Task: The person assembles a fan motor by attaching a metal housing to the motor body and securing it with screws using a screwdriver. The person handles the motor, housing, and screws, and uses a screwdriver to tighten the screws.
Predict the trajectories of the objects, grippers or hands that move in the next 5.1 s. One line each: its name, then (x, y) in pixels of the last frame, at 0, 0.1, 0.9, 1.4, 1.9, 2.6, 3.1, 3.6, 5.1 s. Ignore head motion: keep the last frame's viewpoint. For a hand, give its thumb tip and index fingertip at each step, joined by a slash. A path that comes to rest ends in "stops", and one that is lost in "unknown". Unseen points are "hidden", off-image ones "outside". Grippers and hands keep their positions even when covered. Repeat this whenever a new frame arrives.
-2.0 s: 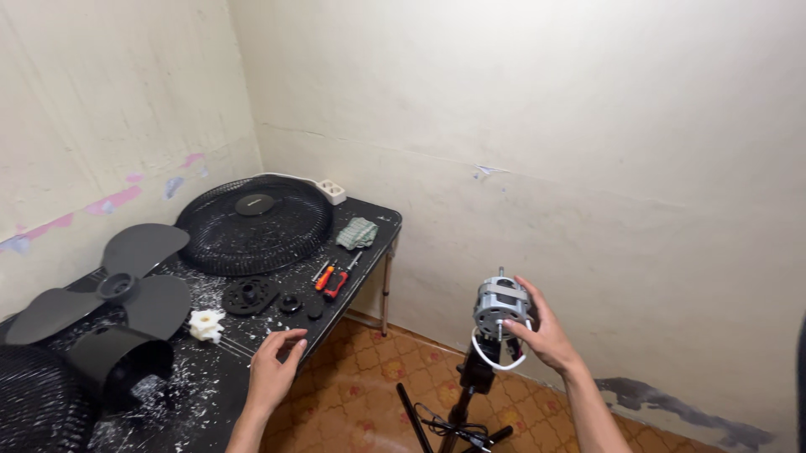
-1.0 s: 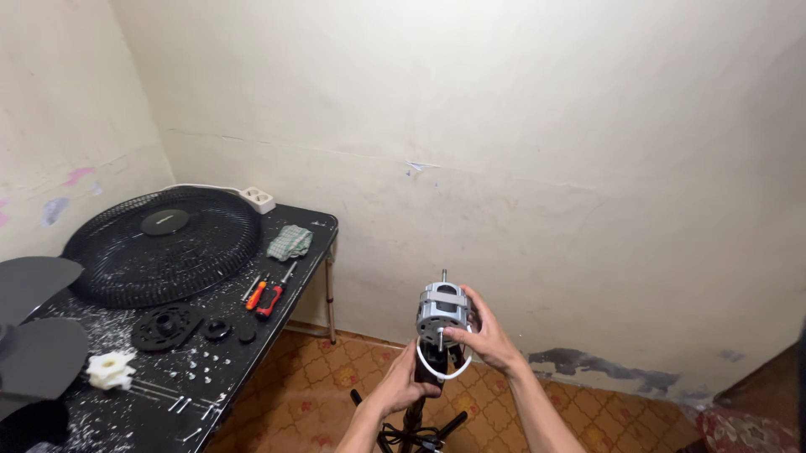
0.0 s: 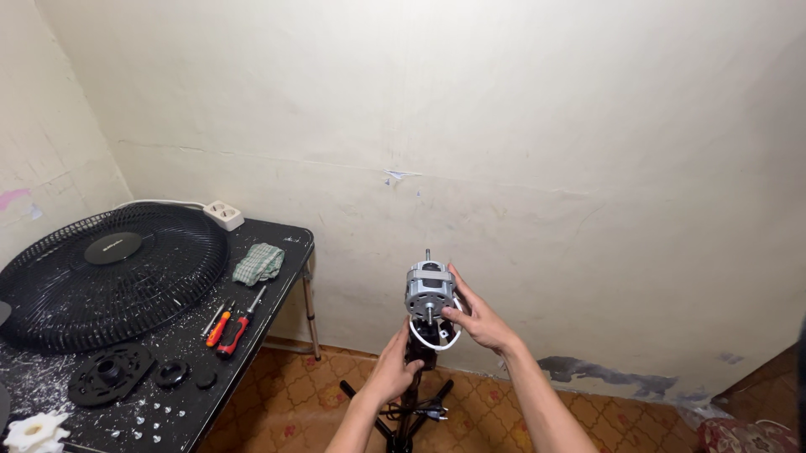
silver fan motor: (429, 291) (432, 290) (426, 308) stops
short silver screw: hidden hidden hidden hidden hidden outside outside outside (446, 378)
left hand: (421, 362)/(406, 314) (414, 359)/(401, 309) (397, 352)/(394, 300) (321, 364)/(319, 331) (169, 427)/(173, 416) outside outside outside (395, 348)/(457, 324)
right hand: (440, 311)/(450, 264) (442, 312)/(453, 264) (459, 310)/(474, 266) (433, 342)/(436, 321) (320, 399)/(313, 385) outside outside outside (455, 390)/(456, 377)

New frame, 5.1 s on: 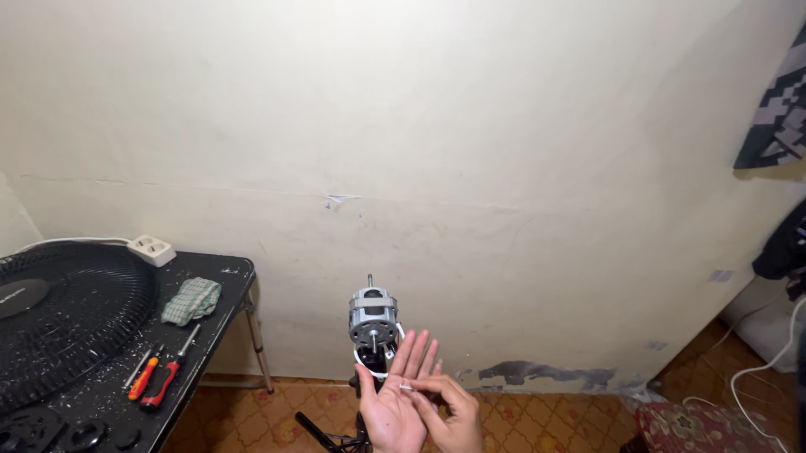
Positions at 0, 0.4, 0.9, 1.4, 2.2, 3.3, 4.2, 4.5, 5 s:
short silver screw: (407, 388) (409, 395) (390, 411) (380, 418) (406, 405) (413, 383) (383, 427) (388, 409) (393, 394)
left hand: (354, 363)/(413, 333) (349, 368)/(411, 333) (336, 380)/(399, 342) (332, 381)/(395, 350) (357, 383)/(399, 360) (388, 385)/(417, 364) (316, 363)/(377, 326) (315, 368)/(376, 321) (334, 371)/(392, 340)
right hand: (416, 398)/(416, 385) (425, 408)/(422, 391) (410, 447)/(419, 419) (441, 426)/(426, 413) (414, 409)/(406, 405) (423, 391)/(419, 381) (394, 432)/(390, 423) (400, 420)/(397, 406) (403, 406)/(399, 390)

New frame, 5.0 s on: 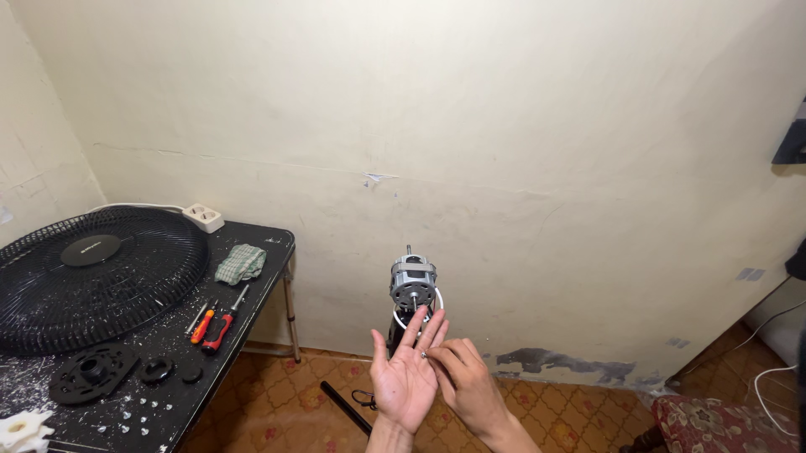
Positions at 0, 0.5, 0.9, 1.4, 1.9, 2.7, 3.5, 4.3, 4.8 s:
short silver screw: (424, 356) (423, 364) (410, 374) (411, 367) (416, 371) (398, 367) (414, 381) (411, 392) (416, 378)
left hand: (371, 331)/(426, 307) (384, 330)/(422, 306) (351, 328)/(405, 290) (364, 327)/(413, 299) (364, 333)/(420, 303) (347, 340)/(405, 304) (366, 347)/(425, 319) (394, 343)/(430, 327) (421, 355)/(428, 358)
right hand: (433, 368)/(430, 353) (432, 372)/(429, 361) (420, 385)/(420, 375) (423, 377)/(412, 361) (423, 372)/(426, 360) (455, 399)/(438, 374) (415, 392)/(420, 375) (414, 398)/(415, 383) (434, 360)/(436, 349)

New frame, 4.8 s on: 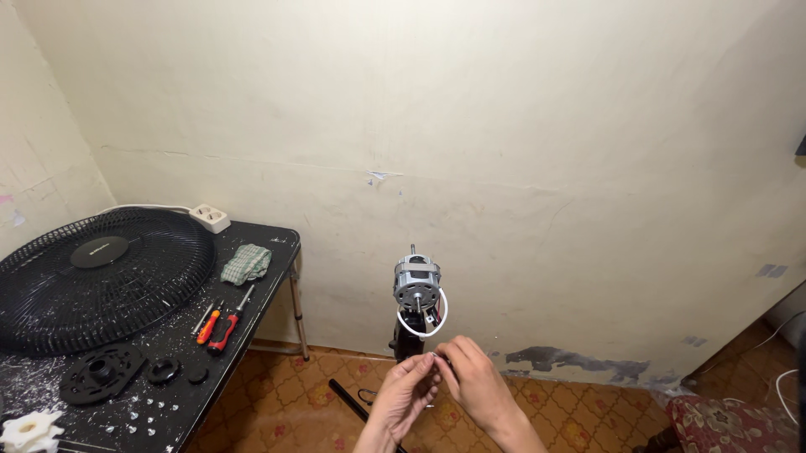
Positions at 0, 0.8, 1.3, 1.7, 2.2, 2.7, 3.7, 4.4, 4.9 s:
silver fan motor: (417, 282) (417, 282) (417, 282) (413, 281) (409, 289) (414, 316) (439, 332) stops
short silver screw: (421, 381) (428, 358) hidden hidden hidden hidden (469, 335) (443, 341) (438, 336)
left hand: (426, 357)/(433, 361) (416, 356)/(423, 361) (364, 315)/(374, 319) (385, 310)/(393, 317) (376, 329)/(381, 330) (385, 341)/(386, 341) (413, 317)/(417, 314) (419, 319)/(422, 319) (418, 320)/(422, 323)
right hand: (439, 363)/(441, 352) (431, 367)/(432, 360) (463, 340)/(450, 340) (437, 337)/(431, 329) (434, 340)/(427, 332) (435, 338)/(430, 350) (471, 350)/(469, 340) (449, 349)/(451, 339) (439, 348)/(441, 340)

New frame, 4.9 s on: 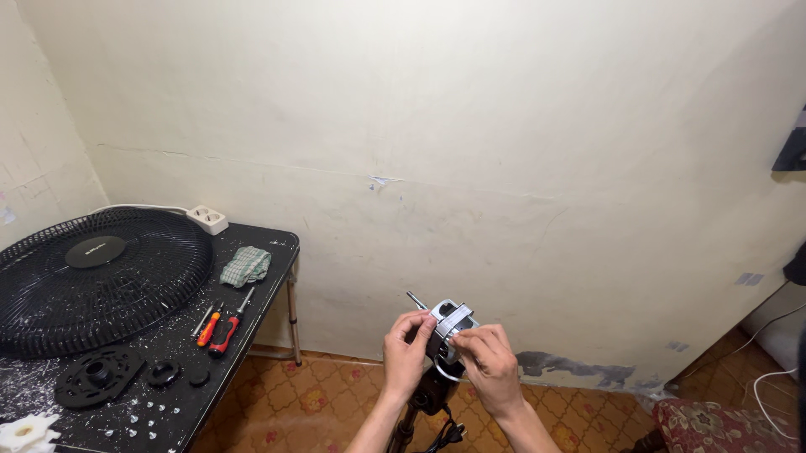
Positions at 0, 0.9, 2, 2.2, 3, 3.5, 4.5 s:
silver fan motor: (450, 326) (449, 328) (444, 327) (443, 326) (464, 318) stops
left hand: (430, 320)/(433, 322) (432, 322)/(435, 323) (399, 326)/(410, 327) (395, 331)/(408, 332) (349, 348)/(361, 354) (223, 370)/(241, 373) (131, 381)/(138, 372)
right hand: (452, 346)/(454, 339) (454, 339)/(448, 319) (456, 345)/(445, 319) (457, 344)/(445, 318) (426, 365)/(419, 352) (320, 364)/(324, 360) (218, 352)/(228, 324)

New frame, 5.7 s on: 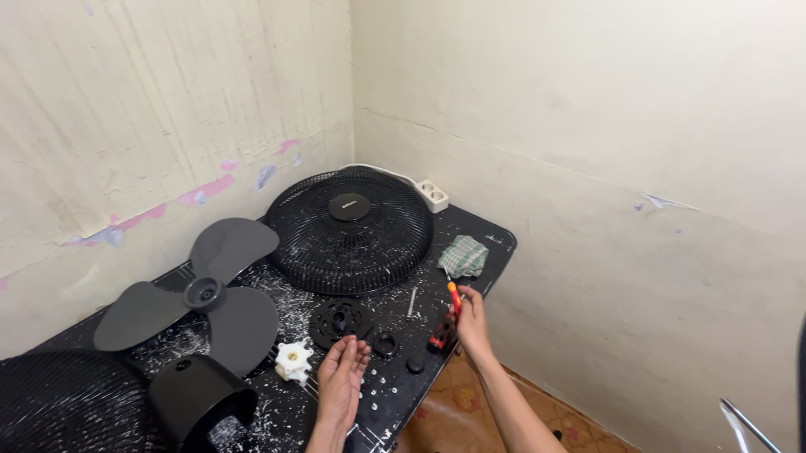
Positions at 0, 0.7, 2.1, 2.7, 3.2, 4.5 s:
silver fan motor: (751, 430) (751, 430) (725, 442) (723, 441) (731, 443) (717, 422)
orange and red screwdriver: (455, 296) (613, 444) outside outside outside outside
left hand: (352, 344)/(357, 339) (476, 367)/(482, 367) (690, 437)/(695, 438) (695, 441)/(697, 442) outside (725, 434)/(719, 425)
right hand: (465, 298)/(457, 287) (607, 449)/(593, 431) outside outside outside outside

